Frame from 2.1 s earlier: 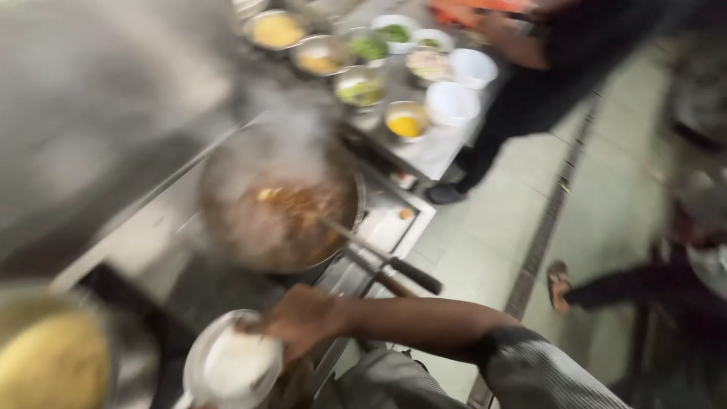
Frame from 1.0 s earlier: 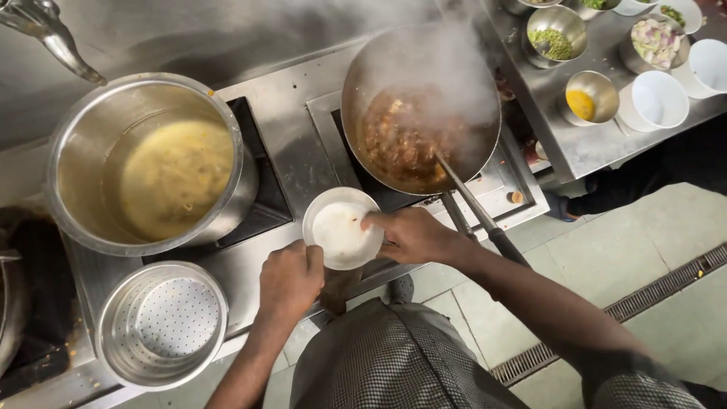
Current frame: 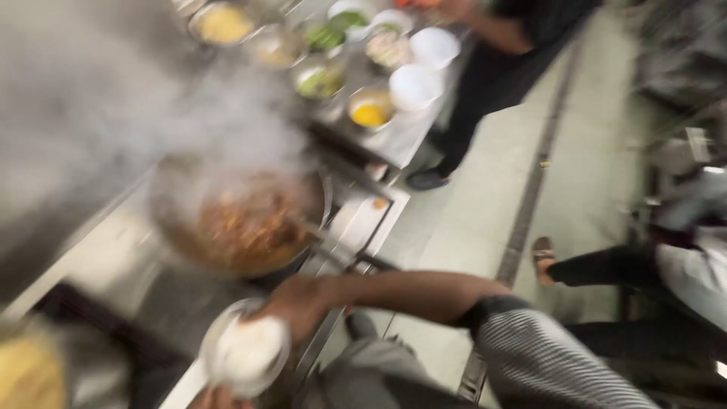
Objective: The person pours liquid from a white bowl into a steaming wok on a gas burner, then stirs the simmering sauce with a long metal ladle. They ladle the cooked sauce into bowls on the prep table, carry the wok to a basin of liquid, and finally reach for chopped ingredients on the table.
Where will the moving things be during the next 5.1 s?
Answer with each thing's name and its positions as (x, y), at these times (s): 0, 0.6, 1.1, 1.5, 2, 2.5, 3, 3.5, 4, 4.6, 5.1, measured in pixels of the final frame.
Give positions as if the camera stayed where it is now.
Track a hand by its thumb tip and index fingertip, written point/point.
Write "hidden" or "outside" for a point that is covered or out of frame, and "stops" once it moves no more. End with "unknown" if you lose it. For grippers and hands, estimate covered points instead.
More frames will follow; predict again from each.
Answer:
white handled slurry bowl: (245, 349) (238, 349) (229, 348) (232, 350) (211, 346) (209, 332) (127, 299) (128, 277) (146, 264) (144, 209) (139, 218)
long metal ladle: (332, 243) (332, 243) (332, 243) (332, 243) (332, 243) (332, 243) (290, 259) (302, 222) (297, 217) (305, 206) (308, 205)
left hand: (224, 371)/(234, 384) (213, 391)/(232, 407) (201, 387)/(225, 397) (201, 385)/(213, 398) (180, 387)/(198, 403) (179, 370)/(201, 385) (101, 330)/(127, 352) (97, 300)/(94, 322) (111, 287)/(100, 297) (105, 224)/(98, 231) (76, 234)/(72, 241)
right hand: (299, 365)/(243, 326) (287, 357)/(269, 333) (279, 352)/(234, 338) (276, 348)/(250, 335) (269, 355)/(254, 344) (285, 265)/(278, 257) (321, 270)/(305, 292) (334, 276)/(333, 251) (338, 277)/(334, 248) (342, 273)/(344, 243) (341, 272)/(344, 242)

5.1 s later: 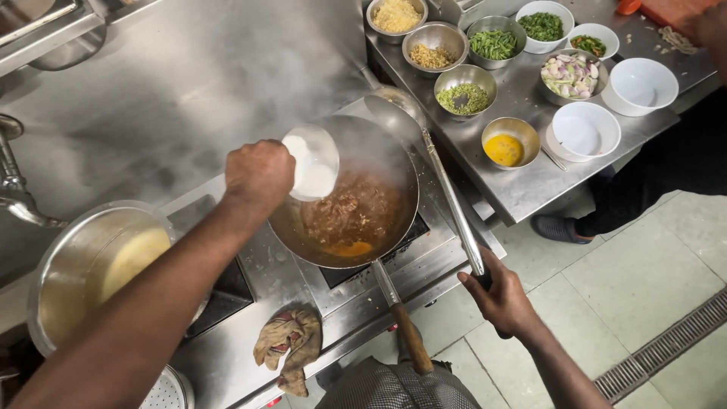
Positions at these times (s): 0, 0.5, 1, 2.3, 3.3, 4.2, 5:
white handled slurry bowl: (310, 162) (282, 153) (279, 162) (224, 332) (208, 333) (227, 290) (265, 182)
long metal ladle: (448, 193) (442, 193) (423, 196) (350, 244) (379, 235) (365, 206) (387, 208)
left hand: (268, 162)/(264, 167) (251, 154)/(246, 159) (253, 172)/(251, 174) (246, 354)/(261, 352) (241, 361)/(259, 364) (242, 302)/(245, 315) (252, 193)/(248, 185)
right hand: (461, 278)/(474, 248) (464, 278)/(471, 244) (460, 271)/(470, 240) (411, 278)/(396, 275) (424, 282)/(425, 267) (427, 266)/(415, 244) (432, 278)/(432, 243)

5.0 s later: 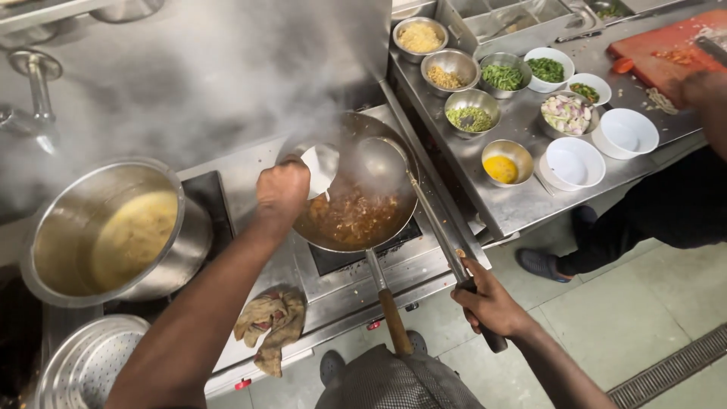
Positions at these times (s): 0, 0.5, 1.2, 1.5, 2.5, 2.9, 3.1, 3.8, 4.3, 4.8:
white handled slurry bowl: (317, 170) (256, 226) (213, 349) (207, 344) (191, 331) stops
long metal ladle: (432, 218) (439, 204) (381, 259) (391, 241) (431, 224) (375, 242) (382, 234) (418, 177) (408, 238) (387, 229)
left hand: (292, 179)/(290, 171) (236, 257)/(249, 276) (233, 382)/(245, 381) (230, 370)/(238, 372) (386, 349)/(397, 350) (362, 335)/(371, 324) (370, 334)/(376, 328) (368, 343)/(378, 337) stops
right hand: (455, 293)/(457, 260) (455, 277)/(455, 247) (418, 297)/(401, 295) (435, 285)/(416, 281) (449, 282)/(459, 266) (430, 276)/(412, 278) (449, 268)/(418, 267) (464, 232)/(464, 224) (441, 291)/(444, 279) (459, 265)/(436, 264)

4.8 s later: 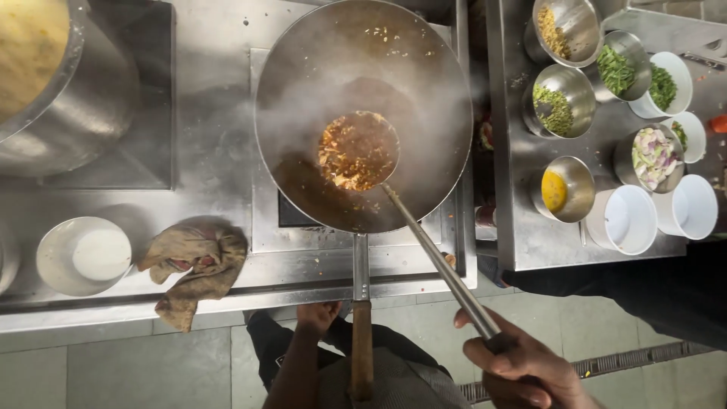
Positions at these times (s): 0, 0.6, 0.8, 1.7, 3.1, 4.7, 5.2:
long metal ladle: (426, 242) (493, 198) (473, 181) (415, 249) (435, 216) (457, 253) (457, 253)
white plastic serving bowl: (622, 219) (622, 219) (622, 219) (622, 219) (622, 219) (622, 219) (602, 222)
right hand: (507, 358)/(466, 323) (514, 340)/(510, 296) (479, 299)/(490, 255) (492, 353)/(446, 317) (444, 325)/(454, 286) (534, 338)/(577, 331) (637, 272)/(622, 266)

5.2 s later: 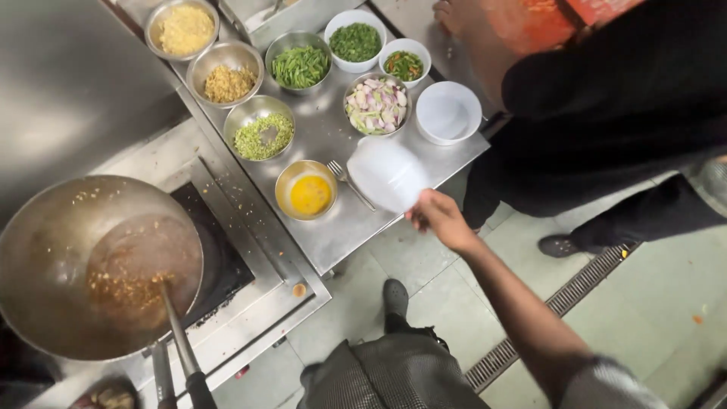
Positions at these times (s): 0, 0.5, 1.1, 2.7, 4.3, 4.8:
long metal ladle: (175, 324) (175, 324) (175, 324) (197, 325) (234, 355) outside
metal wok with wooden handle: (100, 268) (100, 268) (117, 262) (155, 242) hidden hidden
white plastic serving bowl: (387, 174) (417, 182) (423, 159) stops
right hand: (408, 205)/(407, 203) (432, 215)/(431, 209) (373, 327)/(381, 296) (218, 357)/(216, 365) outside/(289, 405) outside

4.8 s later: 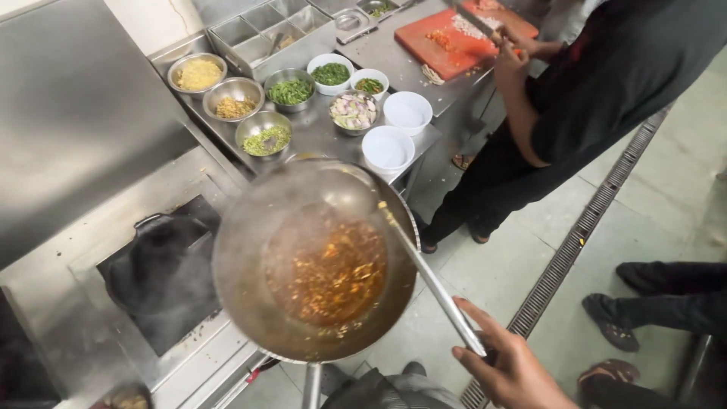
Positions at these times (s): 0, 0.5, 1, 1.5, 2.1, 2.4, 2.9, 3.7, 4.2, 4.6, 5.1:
long metal ladle: (417, 260) (515, 255) (524, 249) (531, 226) (554, 194) (546, 184) (512, 159) (462, 144) (460, 138) (459, 134) (462, 130)
metal wok with wooden handle: hidden (401, 247) (452, 208) (474, 192) (479, 184) (475, 184) (467, 205) (469, 204) (470, 195) stops
right hand: (451, 353)/(449, 304) (548, 318)/(542, 281) (573, 287)/(546, 268) (598, 262)/(565, 248) (638, 225)/(593, 215) (627, 204)/(588, 202) (577, 173)/(540, 173) (499, 152)/(478, 152) (495, 149)/(474, 145) (492, 155)/(472, 144) (505, 172)/(489, 139)

